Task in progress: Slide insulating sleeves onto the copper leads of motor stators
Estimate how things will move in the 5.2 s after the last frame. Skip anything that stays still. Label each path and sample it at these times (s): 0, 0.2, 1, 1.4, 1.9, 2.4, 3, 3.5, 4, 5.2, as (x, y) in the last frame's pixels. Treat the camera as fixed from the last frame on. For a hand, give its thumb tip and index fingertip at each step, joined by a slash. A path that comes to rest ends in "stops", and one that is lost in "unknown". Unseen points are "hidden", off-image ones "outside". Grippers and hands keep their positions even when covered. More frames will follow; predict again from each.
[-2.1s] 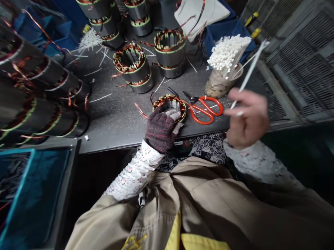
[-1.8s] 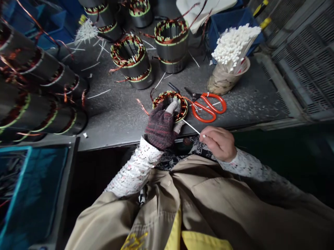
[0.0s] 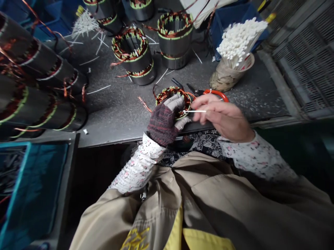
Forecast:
copper-wound motor stator: (172, 103) (173, 103) (182, 104) (184, 106) (174, 105) (175, 105) (175, 104) (174, 104) (175, 103) (183, 105)
thin white plastic tie: (196, 111) (199, 114) (207, 95) (209, 95) (199, 74) (200, 75) (199, 74) (198, 75) (201, 73) (209, 73)
thin white plastic tie: hidden hidden hidden hidden (206, 110) (201, 121) (190, 113) (188, 115) (193, 114) (200, 89)
left hand: (187, 117)/(185, 100) (189, 117)/(179, 92) (175, 118)/(176, 116) (184, 126)/(184, 121) (187, 120)/(183, 115) (189, 118)/(182, 93) (191, 118)/(184, 92) (185, 113)/(188, 107) (185, 115)/(189, 109) (179, 121)/(186, 113)
right hand: (203, 113)/(203, 126) (211, 105)/(220, 120) (185, 119)/(185, 119) (231, 62)/(238, 67) (212, 136)/(210, 140) (214, 131)/(214, 135) (201, 121)/(201, 126) (190, 114)/(191, 119) unknown

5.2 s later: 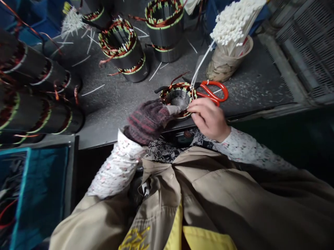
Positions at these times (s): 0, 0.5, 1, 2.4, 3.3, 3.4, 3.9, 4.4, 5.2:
thin white plastic tie: (201, 63) (202, 60) (177, 55) (177, 56) (178, 56) stops
thin white plastic tie: (194, 82) (189, 74) (180, 71) (181, 74) (181, 73) stops
thin white plastic tie: hidden hidden (252, 92) (196, 119) (203, 127) (203, 127) (203, 126) (200, 124) (202, 131)
left hand: (174, 118)/(181, 109) (180, 121)/(179, 117) (188, 115)/(182, 112) (188, 118)/(183, 104) (184, 117)/(181, 92) (184, 117)/(181, 92) (187, 118)/(183, 92) (186, 118)/(182, 92) (184, 118)/(182, 93)
right hand: (195, 113)/(189, 113) (230, 61)/(234, 60) (231, 93)/(226, 93) (213, 136)/(196, 127) (191, 119)/(200, 129) (188, 117)/(196, 127) (192, 119)/(200, 127) (188, 118)/(198, 127) (183, 114)/(188, 121)

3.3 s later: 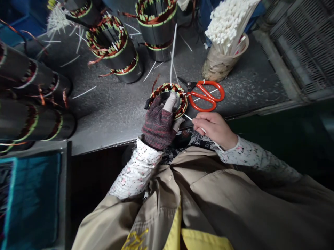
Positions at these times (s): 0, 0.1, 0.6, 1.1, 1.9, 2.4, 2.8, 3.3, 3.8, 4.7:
thin white plastic tie: (201, 129) (201, 129) (201, 128) (198, 126) (199, 133) (200, 129) (186, 117) (179, 112) (183, 115) (190, 117)
left hand: (181, 119)/(177, 93) (181, 119)/(177, 93) (184, 120)/(179, 93) (183, 119)/(178, 93) (181, 119)/(178, 95) (182, 118)/(178, 94) (182, 118)/(178, 94) (182, 123)/(170, 94) (178, 113)/(181, 106) (181, 118)/(175, 114)
right hand: (188, 121)/(197, 131) (185, 119)/(194, 129) (189, 120)/(197, 129) (185, 120)/(195, 128) (179, 116)/(185, 122) (179, 117)/(186, 124) (178, 118)/(188, 126) (177, 116)/(188, 125) (185, 116)/(183, 123) (198, 119)/(195, 130)

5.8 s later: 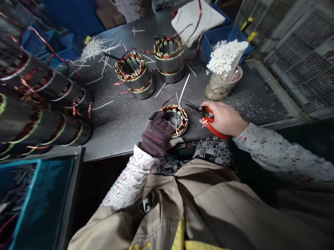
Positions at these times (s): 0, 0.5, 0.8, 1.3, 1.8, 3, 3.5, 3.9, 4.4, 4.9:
copper-wound motor stator: (173, 121) (171, 120) (172, 120) (150, 87) (122, 45) (121, 52) hidden hidden hidden hidden
copper-wound motor stator: (170, 53) (170, 53) (170, 53) (170, 53) (170, 53) (170, 115) (167, 115) (168, 114) (173, 118) (172, 117)
red-handled scissors: (208, 117) (207, 123) (203, 129) (206, 115) (208, 112) (210, 122) (206, 118) (219, 116) stops
thin white plastic tie: (176, 127) (175, 126) (169, 116) hidden hidden hidden hidden hidden hidden hidden
thin white plastic tie: hidden hidden hidden hidden hidden hidden hidden hidden (234, 81) (196, 133)
right hand: (200, 118)/(197, 107) (203, 127)/(201, 117) (201, 133)/(197, 126) (200, 120)/(197, 111) (200, 120)/(197, 117) (207, 110)/(202, 108) (205, 124)/(203, 114) (227, 85)/(229, 84) (229, 113)/(221, 113) (206, 139)/(203, 147)

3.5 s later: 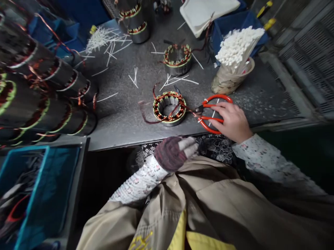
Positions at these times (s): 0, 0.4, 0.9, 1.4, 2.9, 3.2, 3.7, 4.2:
copper-wound motor stator: (170, 108) (171, 108) (176, 112) (175, 111) (180, 110) (182, 111) (186, 111) (180, 111)
red-handled scissors: (210, 113) (223, 110) stops
thin white plastic tie: hidden hidden (244, 73) (198, 128) (200, 112) (207, 110) (215, 107) (206, 81)
left hand: (187, 148)/(192, 141) (182, 116)/(172, 119) (188, 121)/(188, 119) (190, 124)/(181, 101) (193, 122)/(185, 99) (184, 126)/(192, 111) (177, 124)/(182, 122) (189, 126)/(187, 120)
right hand: (208, 121)/(207, 110) (235, 80)/(237, 79) (235, 108)/(226, 108) (209, 134)/(205, 142) (211, 94)/(214, 111) (183, 123)/(187, 119) (217, 106)/(215, 109) (240, 73)/(243, 74)

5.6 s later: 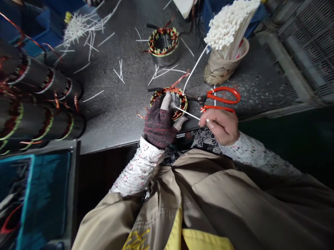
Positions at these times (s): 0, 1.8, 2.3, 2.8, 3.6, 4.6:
copper-wound motor stator: (169, 104) (169, 104) (168, 104) (168, 104) (177, 104) (179, 104)
thin white plastic tie: (189, 114) (186, 115) (183, 116) (190, 113) (184, 88) (186, 86)
left hand: (185, 119)/(172, 92) (181, 114)/(188, 108) (181, 115)/(184, 110) (181, 117)/(178, 112) (169, 113)/(174, 107) (182, 123)/(181, 120)
right hand: (207, 124)/(203, 130) (189, 114)/(190, 120) (185, 114)/(189, 120) (198, 121)/(198, 129) (191, 118)/(184, 116) (223, 47)/(226, 52)

